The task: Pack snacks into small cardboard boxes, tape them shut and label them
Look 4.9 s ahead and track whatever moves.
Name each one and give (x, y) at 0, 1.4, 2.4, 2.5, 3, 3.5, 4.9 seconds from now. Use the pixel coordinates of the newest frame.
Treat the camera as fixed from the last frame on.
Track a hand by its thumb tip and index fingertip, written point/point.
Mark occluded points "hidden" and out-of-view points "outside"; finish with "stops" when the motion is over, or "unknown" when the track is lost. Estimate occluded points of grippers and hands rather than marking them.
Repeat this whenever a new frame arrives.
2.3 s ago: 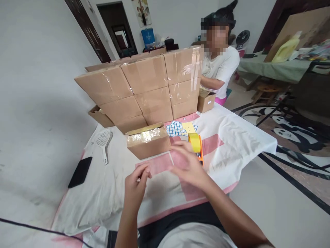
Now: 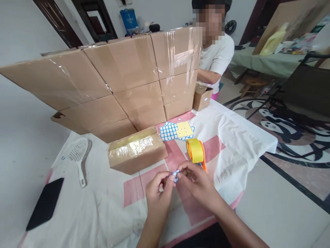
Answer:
small blue-edged white label: (175, 176) (153, 172) (168, 183) (167, 186) (167, 182) (176, 170) (161, 145)
left hand: (171, 173)/(173, 178) (148, 170)/(154, 174) (164, 181)/(163, 177) (164, 185)/(166, 182) (163, 183)/(169, 181) (179, 138)/(182, 143) (120, 159)/(112, 143)
right hand: (176, 176)/(177, 175) (181, 129)/(180, 128) (169, 187)/(172, 197) (169, 186)/(172, 197) (171, 181)/(172, 189) (176, 172)/(177, 178) (164, 150)/(161, 150)

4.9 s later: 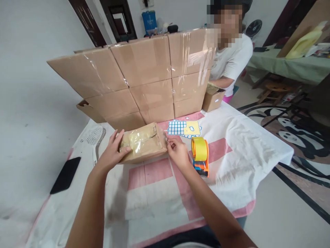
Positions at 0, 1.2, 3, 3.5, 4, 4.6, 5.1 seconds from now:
small taped cardboard box: (143, 143) (143, 149) (231, 122) (227, 109) stops
left hand: (129, 146)/(124, 131) (135, 149)/(133, 130) (227, 105)/(227, 95) (154, 121)/(154, 126) (80, 115)/(76, 115) (89, 105)/(87, 106) (87, 109)/(86, 110)
right hand: (169, 144)/(166, 144) (170, 143)/(168, 145) (241, 138)/(268, 126) (222, 119)/(226, 115) unknown

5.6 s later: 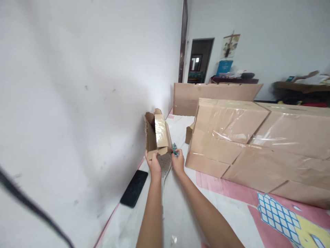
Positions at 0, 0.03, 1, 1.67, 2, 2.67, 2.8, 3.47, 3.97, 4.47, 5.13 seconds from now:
small taped cardboard box: (157, 134) (156, 137) outside outside hidden outside outside outside outside outside outside
green and white drink carton: (175, 149) (176, 153) hidden hidden hidden outside outside outside outside outside hidden
left hand: (154, 151)/(150, 147) (152, 156)/(148, 151) outside outside unknown

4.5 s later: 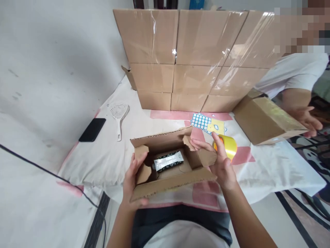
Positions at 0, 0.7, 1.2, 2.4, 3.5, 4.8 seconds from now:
small taped cardboard box: (172, 165) (168, 160) (168, 159) (162, 145) stops
tape dispenser with yellow tape roll: (227, 148) (227, 148) (227, 148) (218, 166) hidden (232, 160)
left hand: (141, 188)/(141, 155) (141, 167)/(137, 147) (176, 174)/(179, 155) (201, 189)/(203, 183) (153, 185)/(158, 189) (171, 195)/(175, 197)
right hand: (225, 154)/(210, 132) (204, 146)/(200, 128) unknown

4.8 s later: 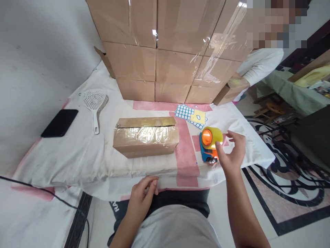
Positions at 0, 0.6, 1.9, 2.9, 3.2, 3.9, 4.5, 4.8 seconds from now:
small blue-edged white label: hidden hidden hidden hidden (199, 113) (198, 115) (201, 117) (219, 110)
strip of clear tape: (180, 180) (170, 167) (154, 131) stops
left hand: (156, 180)/(159, 182) (152, 170)/(150, 166) (163, 159)/(167, 154) (162, 160)/(166, 156) (162, 161)/(166, 158) (162, 162)/(166, 159) (161, 161)/(165, 159) (142, 153)/(145, 150)
right hand: (212, 143)/(221, 133) (193, 153)/(190, 158) (200, 117)/(198, 117) (198, 117)/(199, 117) (201, 114)/(203, 115) (201, 118)/(198, 117) (203, 115)/(203, 115) (220, 106)/(222, 105)

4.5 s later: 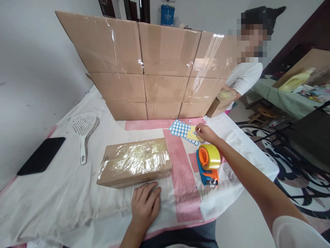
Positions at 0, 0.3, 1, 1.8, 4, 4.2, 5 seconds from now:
small taped cardboard box: (135, 163) (135, 163) (135, 162) (135, 162) (232, 120) (232, 120) hidden
small open cardboard box: (98, 86) (98, 86) (98, 86) (98, 86) (98, 86) (98, 86) (107, 77)
small blue-edged white label: (196, 132) (212, 128) (167, 169) (165, 171) (235, 126) hidden hidden
left hand: (155, 193)/(160, 190) (130, 190)/(134, 187) (116, 165)/(122, 155) (116, 165)/(123, 155) (220, 115)/(217, 112) (143, 121)/(142, 128) (110, 84)/(108, 83)
right hand: (197, 131)/(197, 131) (211, 126)/(213, 124) (170, 168)/(172, 163) (166, 166)/(170, 167) unknown

